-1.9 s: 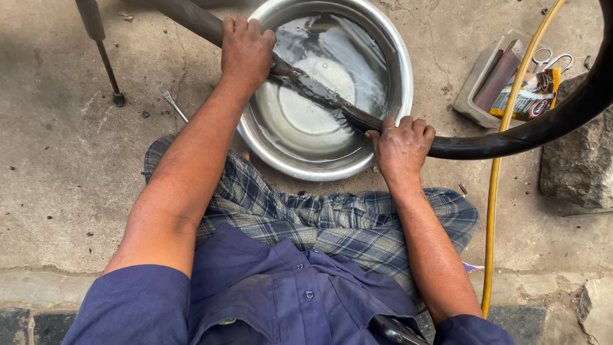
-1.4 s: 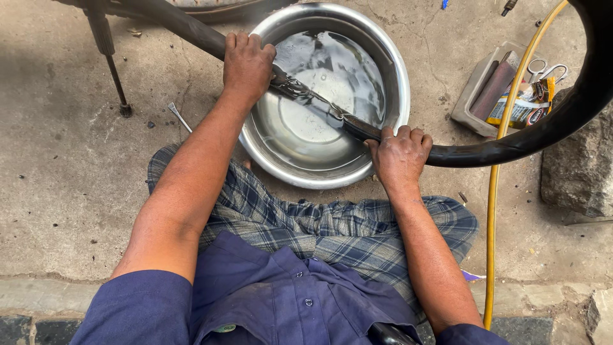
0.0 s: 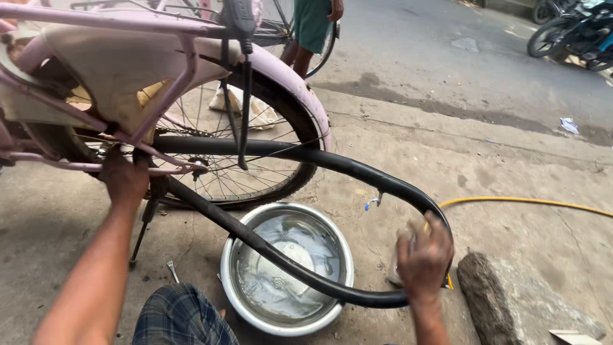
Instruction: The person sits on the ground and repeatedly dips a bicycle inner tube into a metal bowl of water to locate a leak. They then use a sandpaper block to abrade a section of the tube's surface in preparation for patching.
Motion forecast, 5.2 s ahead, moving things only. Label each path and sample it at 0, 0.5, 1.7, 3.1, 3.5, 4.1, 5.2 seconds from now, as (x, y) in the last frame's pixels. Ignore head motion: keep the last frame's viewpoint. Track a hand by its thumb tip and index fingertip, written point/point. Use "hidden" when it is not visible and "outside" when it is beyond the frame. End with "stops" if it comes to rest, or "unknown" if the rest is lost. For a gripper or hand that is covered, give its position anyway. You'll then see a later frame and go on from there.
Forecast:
black bicycle inner tube: (369, 299) (344, 297) (308, 290) hidden (299, 288) (336, 290) (320, 292)
left hand: (148, 151)/(130, 141) (171, 151)/(142, 132) (126, 150)/(109, 136) unknown
right hand: (404, 234)/(413, 224) (359, 216)/(364, 199) (278, 96)/(284, 68) unknown

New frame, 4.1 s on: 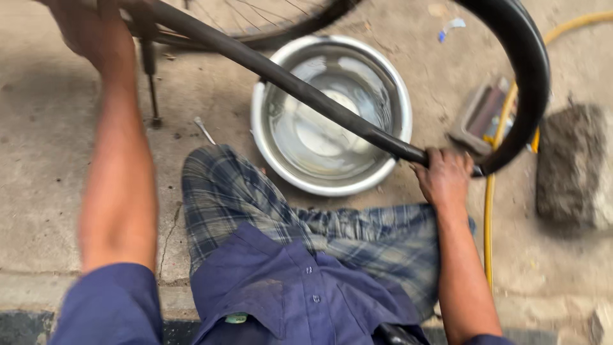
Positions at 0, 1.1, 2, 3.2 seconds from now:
black bicycle inner tube: (388, 143) (369, 144) stops
right hand: (414, 167)/(428, 153) (380, 154)/(394, 149) stops

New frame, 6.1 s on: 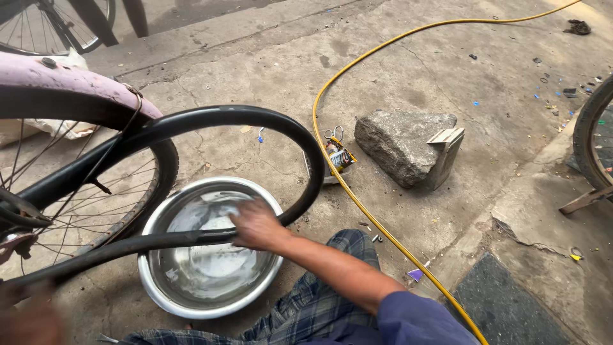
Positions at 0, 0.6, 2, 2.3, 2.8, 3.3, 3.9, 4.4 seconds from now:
black bicycle inner tube: (220, 236) (287, 227) (263, 233) (263, 234) (259, 234) (269, 229) (268, 228) (263, 232)
right hand: (228, 245)/(223, 212) (306, 225)/(300, 212) (283, 231)/(283, 223) (282, 231)/(283, 224) (280, 234)/(278, 223) (282, 230)/(282, 218) (246, 176)/(246, 161) (38, 112)/(26, 38)

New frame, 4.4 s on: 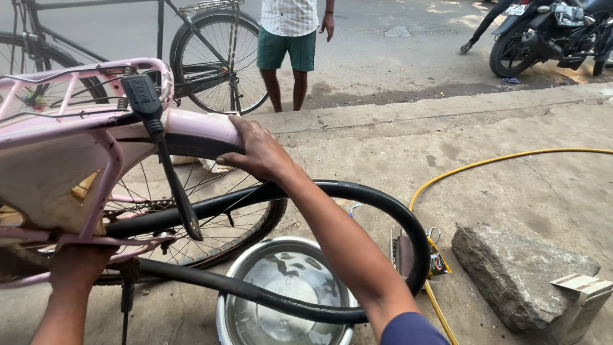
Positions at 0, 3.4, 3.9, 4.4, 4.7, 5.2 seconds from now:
black bicycle inner tube: (330, 314) hidden (341, 306) (344, 318) (332, 320) (329, 319)
right hand: (221, 163)/(235, 117) (285, 218)/(296, 206) (368, 308)/(367, 291) (362, 328)/(374, 315) (346, 328)/(362, 317) (342, 330)/(358, 319)

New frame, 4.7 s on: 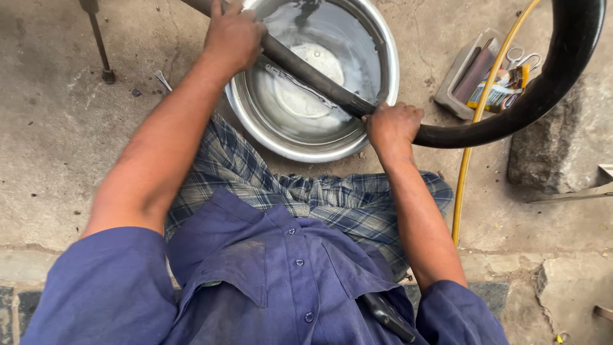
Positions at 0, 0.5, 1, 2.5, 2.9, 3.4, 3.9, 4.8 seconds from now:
black bicycle inner tube: (354, 105) (351, 103) (352, 105) (341, 87) (342, 88) (348, 99) (341, 92) (317, 92)
left hand: (261, 46)/(260, 33) (262, 33)/(265, 30) (261, 33)/(265, 28) (266, 94)/(268, 56) (278, 111)/(266, 60) (283, 112)/(285, 80) (274, 90)/(286, 60) (261, 76)/(259, 48)
right hand: (366, 118)/(386, 114) (359, 118)/(380, 114) (359, 116)/(379, 112) (361, 92)/(366, 82) (361, 96)/(367, 79) (368, 107)/(364, 87) (357, 101)/(365, 94) (351, 124)/(361, 97)

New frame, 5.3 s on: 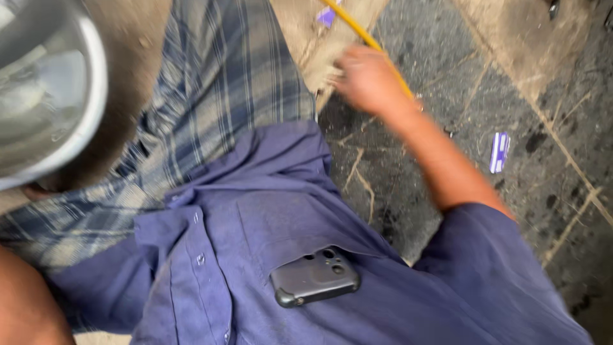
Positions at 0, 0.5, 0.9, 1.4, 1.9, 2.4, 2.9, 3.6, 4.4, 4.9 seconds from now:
black bicycle inner tube: (16, 39) (35, 33) (48, 28) (71, 8) (77, 5) (86, 12) (95, 15) (96, 23) stops
yellow air hose: (356, 29) (356, 29) (356, 29) (356, 29) (356, 29) outside outside outside stops
right hand: (334, 89)/(339, 70) (389, 223)/(403, 219) (366, 232)/(380, 234) outside outside outside outside outside outside outside

